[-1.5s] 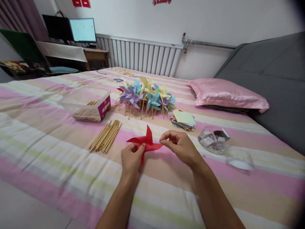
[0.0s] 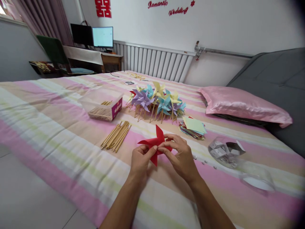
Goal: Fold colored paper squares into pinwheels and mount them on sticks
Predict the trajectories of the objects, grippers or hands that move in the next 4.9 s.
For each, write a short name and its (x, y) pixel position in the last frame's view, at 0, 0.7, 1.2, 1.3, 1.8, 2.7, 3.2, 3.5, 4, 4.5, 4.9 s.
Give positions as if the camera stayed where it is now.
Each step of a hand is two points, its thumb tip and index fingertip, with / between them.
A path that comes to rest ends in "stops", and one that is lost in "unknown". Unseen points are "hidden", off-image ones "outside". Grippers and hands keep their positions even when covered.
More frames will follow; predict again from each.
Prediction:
red paper pinwheel: (156, 143) (157, 143) (158, 144) (159, 144) (159, 145) (161, 145) (160, 148) (162, 146) (171, 141) (186, 137) (212, 130)
left hand: (159, 145)/(158, 144) (160, 147)/(159, 145) (160, 147)/(160, 146) (160, 147)/(160, 146) (161, 147)/(159, 147) (162, 148)/(162, 146) (161, 152)/(157, 157) (151, 145)/(151, 145) (126, 137)/(125, 136) (126, 133)/(126, 136) (173, 112)/(171, 116)
right hand: (161, 147)/(159, 148) (162, 146)/(162, 148) (160, 146)/(157, 145) (160, 147)/(157, 146) (160, 147)/(155, 144) (161, 146)/(157, 145) (159, 151)/(156, 150) (162, 146)/(160, 144) (172, 141)/(169, 139) (188, 138)/(182, 135) (214, 132)/(207, 129)

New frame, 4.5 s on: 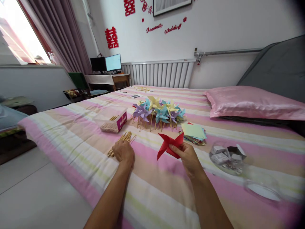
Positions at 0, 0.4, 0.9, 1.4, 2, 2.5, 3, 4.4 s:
red paper pinwheel: (170, 144) (191, 137) (188, 143) (179, 144) (179, 143) (181, 145) (182, 145) (183, 145)
wooden stick: hidden (160, 120) (177, 137) (176, 140) (176, 141) (176, 141) (175, 142) hidden
left hand: (127, 143)/(128, 145) (157, 124)/(158, 127) (173, 140)/(173, 144) (169, 143)/(168, 146) (170, 144)/(169, 146) (170, 143)/(170, 145) (170, 144)/(171, 143) (173, 146)/(173, 146)
right hand: (169, 145)/(168, 143) (190, 139)/(188, 136) (190, 140)/(189, 141) (181, 141)/(180, 141) (181, 141)/(179, 141) (181, 141)/(179, 140) (180, 141)/(180, 141) (182, 140)/(184, 142)

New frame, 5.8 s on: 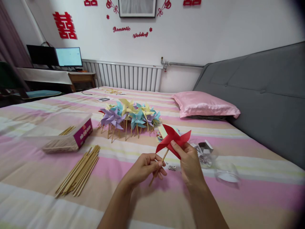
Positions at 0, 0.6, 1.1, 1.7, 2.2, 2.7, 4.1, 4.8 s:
red paper pinwheel: (173, 140) (173, 142) (162, 133) (162, 132) (161, 131) (163, 132) (165, 133) (173, 141)
wooden stick: (159, 166) (160, 166) (156, 160) (155, 160) (154, 159) (154, 158) (154, 159) (157, 165)
left hand: (166, 163)/(164, 167) (166, 164)/(165, 168) (160, 155)/(160, 158) (159, 154)/(161, 157) (159, 153)/(159, 157) (159, 154)/(160, 158) (159, 154)/(160, 158) (163, 162)/(164, 167)
right hand: (172, 141)/(172, 139) (172, 142)/(172, 140) (179, 138)/(176, 138) (166, 145)/(165, 145) (174, 141)/(174, 141) (184, 140)/(172, 135) (177, 139)/(171, 138) (174, 142)/(173, 139)

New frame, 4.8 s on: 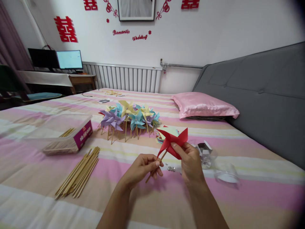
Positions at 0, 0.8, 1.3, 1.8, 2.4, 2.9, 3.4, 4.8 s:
red paper pinwheel: (172, 142) (175, 140) (138, 122) (113, 123) (105, 113) (112, 118) (112, 119) (113, 117)
wooden stick: (156, 166) (162, 156) (136, 141) (117, 140) (104, 131) (110, 133) (110, 133) (116, 134)
left hand: (161, 162)/(163, 168) (159, 162)/(160, 163) (138, 146)/(138, 145) (119, 146)/(120, 144) (110, 135)/(110, 133) (116, 137)/(115, 136) (116, 138)/(114, 138) (149, 147)/(150, 146)
right hand: (172, 142)/(172, 139) (175, 140)/(175, 138) (176, 140)/(178, 135) (169, 143)/(170, 140) (176, 142)/(175, 139) (174, 142)/(173, 140) (174, 142)/(174, 140) (164, 132)/(168, 129)

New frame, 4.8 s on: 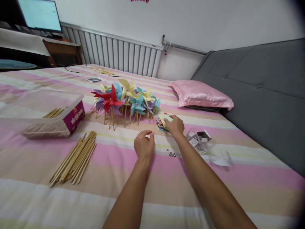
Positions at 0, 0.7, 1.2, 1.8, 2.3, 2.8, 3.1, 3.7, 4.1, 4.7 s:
light green paper square: (164, 118) (164, 119) (186, 115) (172, 136) (180, 144) (182, 129) (171, 137) (167, 134) stops
left hand: (152, 133)/(152, 133) (150, 133)/(152, 133) (156, 132)/(157, 136) (167, 131)/(166, 134) (175, 138)/(173, 142) (157, 129)/(159, 133) (152, 125)/(171, 133) (160, 131)/(162, 127) stops
right hand: (166, 119)/(170, 116) (170, 119)/(170, 118) (196, 116)/(193, 113) (177, 133)/(174, 130) (181, 133)/(178, 132) (191, 126)/(190, 123) (180, 138)/(180, 138) (178, 139)/(175, 134) (175, 142)/(171, 136) (172, 144)/(167, 141)

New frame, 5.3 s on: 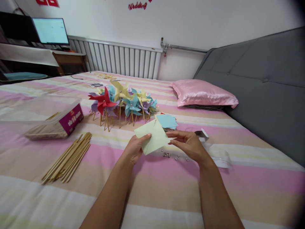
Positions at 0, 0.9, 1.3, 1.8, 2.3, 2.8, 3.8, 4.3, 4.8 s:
light green paper square: (152, 136) (161, 133) (157, 139) (155, 145) (156, 145) (156, 146) (154, 138) (157, 138) (160, 141)
left hand: (153, 133)/(151, 128) (154, 134)/(153, 131) (138, 127)/(157, 133) (153, 135)/(155, 138) (156, 135)/(158, 140) (158, 139)/(160, 141) (158, 138)/(155, 134) (160, 137)/(157, 133) (161, 139)/(158, 135)
right hand: (170, 142)/(166, 134) (172, 131)/(171, 129) (169, 136)/(167, 135) (165, 147)/(163, 146) (162, 146)/(164, 149) (162, 147)/(166, 148) (159, 139)/(165, 125) (161, 135)/(165, 125) (164, 138)/(166, 126)

